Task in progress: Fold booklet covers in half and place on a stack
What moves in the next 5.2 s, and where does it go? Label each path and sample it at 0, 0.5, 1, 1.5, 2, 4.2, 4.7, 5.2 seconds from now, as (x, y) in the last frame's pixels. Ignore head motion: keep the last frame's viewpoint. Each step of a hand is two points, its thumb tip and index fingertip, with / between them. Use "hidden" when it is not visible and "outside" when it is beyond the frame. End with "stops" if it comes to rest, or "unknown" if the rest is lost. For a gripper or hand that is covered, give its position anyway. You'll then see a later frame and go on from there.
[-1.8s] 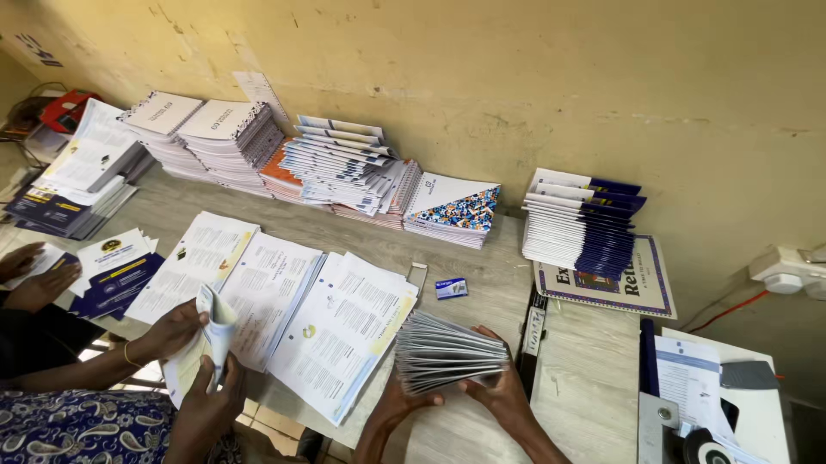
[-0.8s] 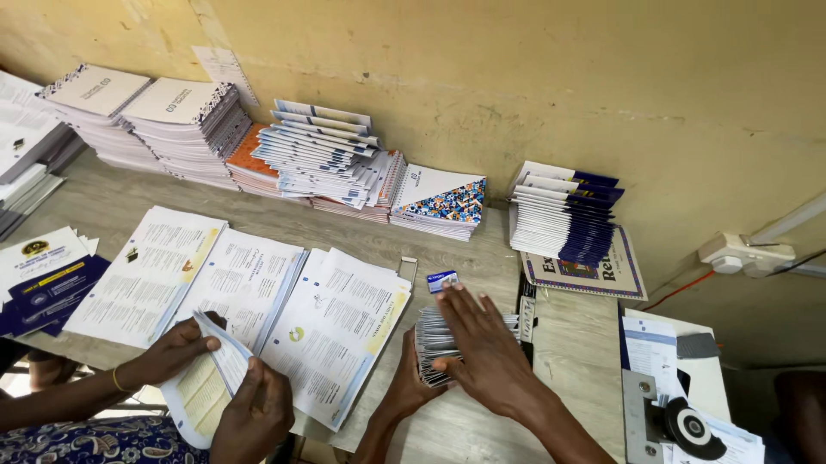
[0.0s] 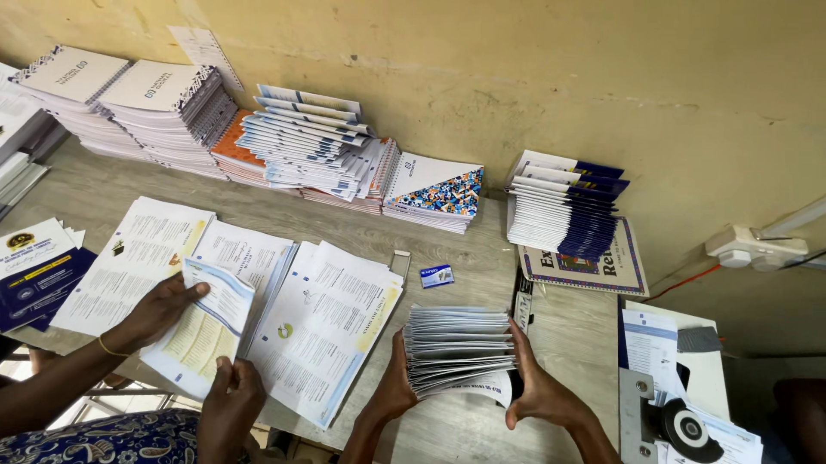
stack of folded navy and white covers: (460, 352) (449, 359) (462, 357) (462, 354) (450, 347) (389, 327) stops
left hand: (453, 391)/(418, 321) (451, 379)/(416, 323) (435, 360)/(421, 341) (407, 352)/(417, 344) (453, 376)/(419, 319) unknown
right hand: (502, 420)/(510, 318) (472, 356)/(480, 341) (469, 354)/(480, 345) (469, 357)/(482, 348) (471, 355)/(470, 350) outside outside outside

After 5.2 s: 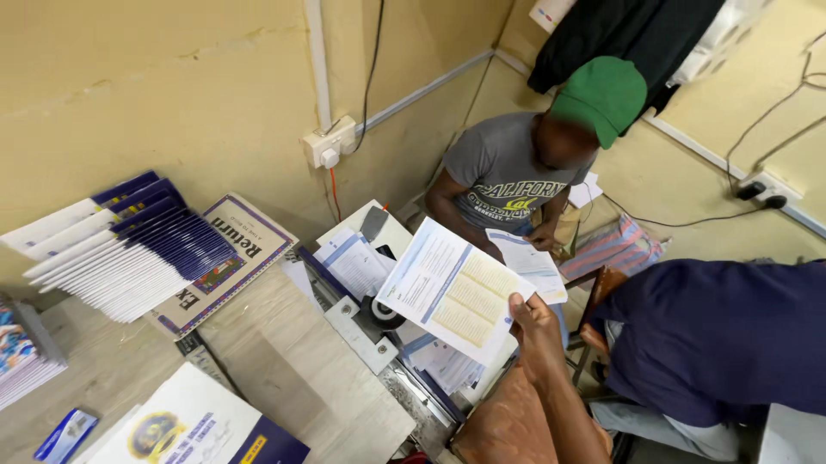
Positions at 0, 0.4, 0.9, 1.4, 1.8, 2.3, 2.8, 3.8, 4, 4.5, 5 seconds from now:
navy and white booklet cover: (200, 423) outside outside outside outside outside outside outside outside outside outside
white and light blue folded insert: (454, 290) outside outside (318, 345) (294, 334) (310, 330) (284, 370) outside hidden hidden hidden
left hand: (254, 447)/(246, 429) outside outside outside outside outside outside outside outside outside outside
right hand: (514, 298)/(506, 281) outside outside (350, 355)/(348, 346) (328, 347)/(328, 334) (340, 351)/(341, 340) (317, 385)/(320, 373) outside outside outside outside

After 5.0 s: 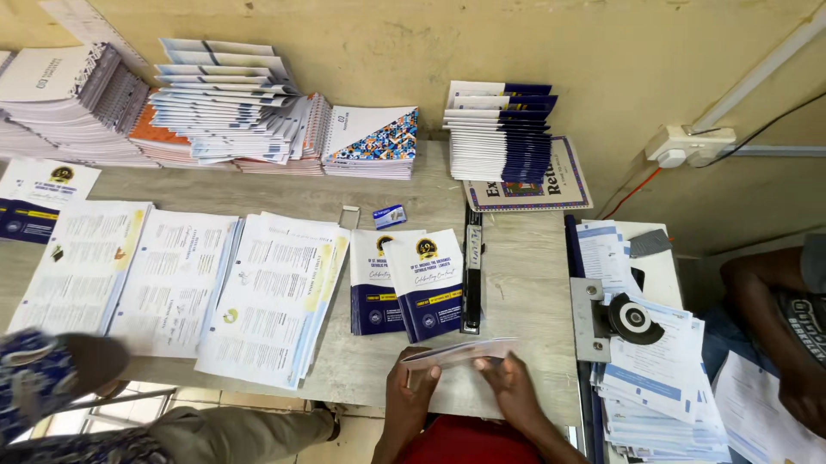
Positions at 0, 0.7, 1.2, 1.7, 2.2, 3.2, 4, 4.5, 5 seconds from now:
navy and white booklet cover: (458, 352) (543, 315) stops
navy and white booklet cover: (429, 282) (418, 276) (425, 283) (434, 291) (385, 340) (408, 345) (426, 306) (413, 334) (422, 365)
white and light blue folded insert: (654, 357) (654, 357) (665, 349) (715, 344) (461, 313) (472, 347) (527, 317) (475, 339) hidden
left hand: (433, 366)/(433, 359) (402, 297)/(376, 278) unknown
right hand: (481, 361)/(476, 354) (660, 361)/(660, 362) (604, 382)/(652, 357) (744, 397)/(742, 392) (451, 378)/(444, 362) (466, 343)/(466, 330) (546, 321)/(546, 316) (484, 327)/(484, 308) (434, 362)/(425, 343)

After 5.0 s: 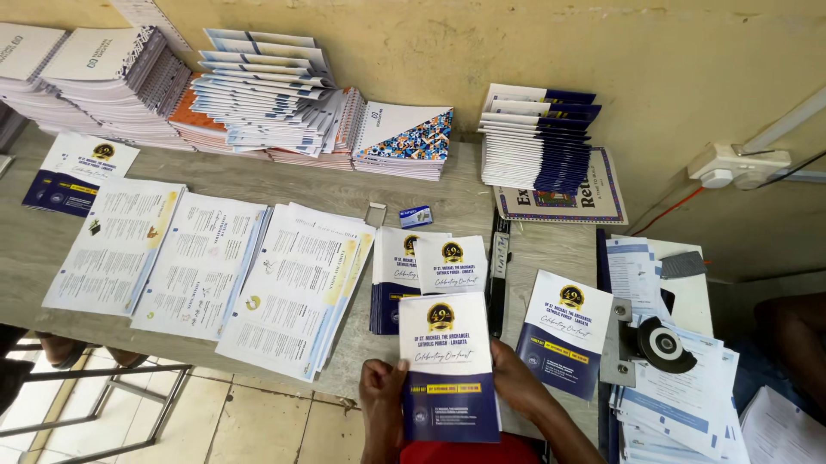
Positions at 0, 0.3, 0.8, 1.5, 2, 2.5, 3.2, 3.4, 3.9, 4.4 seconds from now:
navy and white booklet cover: (447, 367) (433, 363) (436, 366) (551, 345) (573, 323) stops
navy and white booklet cover: (453, 266) (453, 266) (453, 266) (453, 266) (446, 279) (455, 278) (427, 285) (453, 285) (453, 285) (442, 288)
white and light blue folded insert: (674, 383) (674, 383) (674, 383) (674, 383) (674, 383) (674, 383) (743, 390) (761, 367) (521, 358) (585, 328)
left hand: (405, 362)/(389, 373) (407, 363)/(411, 350) (409, 371)/(415, 362) (409, 358)/(409, 324) (453, 343)/(455, 317) (455, 320)/(437, 283) (421, 322)/(393, 293) (485, 337)/(483, 311) (486, 361)/(496, 343) (445, 346)/(443, 318)
right hand: (458, 366)/(450, 345) (479, 356)/(467, 321) (450, 365)/(437, 362) (557, 363)/(556, 344) (628, 356)/(635, 353) (621, 390)/(669, 381) (787, 448)/(789, 433) (743, 414)/(735, 399) (551, 364)/(563, 342) (591, 350)/(604, 338)

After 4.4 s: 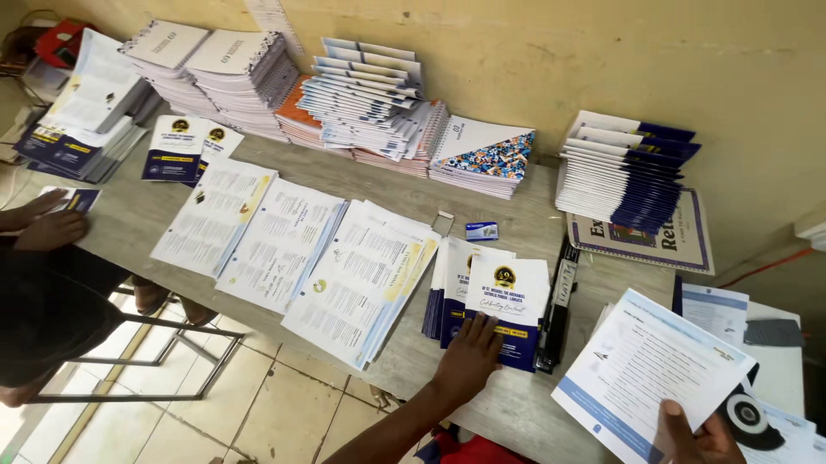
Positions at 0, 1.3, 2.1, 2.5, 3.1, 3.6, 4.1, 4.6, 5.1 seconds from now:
navy and white booklet cover: (502, 307) (468, 348) (488, 392) (498, 396) (494, 405) (659, 396) (634, 366) stops
navy and white booklet cover: hidden (518, 314) (518, 314) (518, 314) (518, 314) (518, 314) (535, 303) stops
white and light blue folded insert: (652, 376) (594, 377) hidden hidden hidden hidden hidden hidden hidden
left hand: (498, 365)/(500, 337) (446, 356)/(440, 342) (457, 370)/(460, 352) (460, 390)/(472, 382) (445, 395)/(470, 384) (502, 376)/(494, 351) (493, 369)/(504, 344) (485, 370)/(483, 343) (485, 360)/(485, 340)
right hand: (662, 399)/(677, 391) (611, 382)/(612, 368) (515, 395)/(516, 356) (509, 406)/(498, 396) (505, 407)/(496, 400) (655, 423)/(663, 407) (727, 434)/(739, 427) outside outside

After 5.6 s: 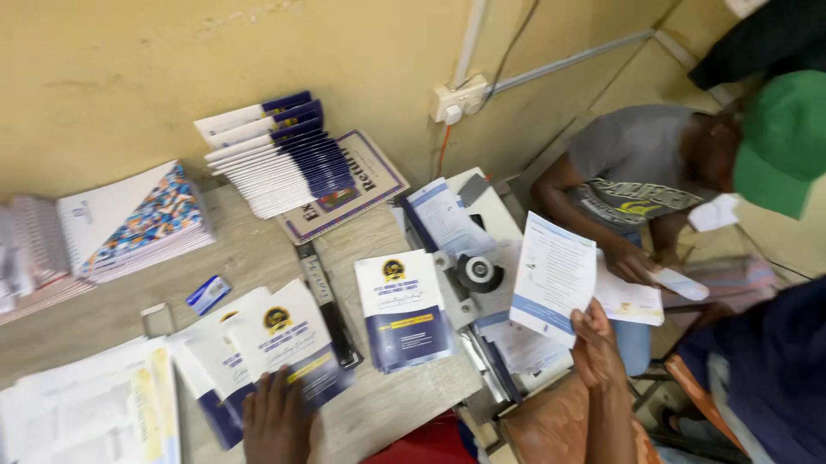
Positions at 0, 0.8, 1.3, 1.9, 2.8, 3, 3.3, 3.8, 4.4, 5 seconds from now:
navy and white booklet cover: (287, 345) (228, 390) (225, 436) (280, 423) (325, 427) (330, 443) (324, 456) (415, 310) stops
white and light blue folded insert: (554, 278) (349, 322) (361, 370) hidden hidden hidden hidden hidden hidden hidden
left hand: (316, 415)/(298, 380) (245, 462)/outside outside outside outside/(277, 456) outside outside (257, 426)/(231, 424) (321, 416)/(300, 388) (314, 417)/(303, 398)
right hand: (574, 315)/(577, 289) (367, 373)/(367, 326) (367, 396)/(365, 360) (330, 412)/(307, 379) (327, 440)/(326, 407) (333, 439)/(331, 433) (326, 451)/(327, 442) (423, 336)/(427, 310) (518, 300)/(542, 293) (543, 297)/(551, 301)

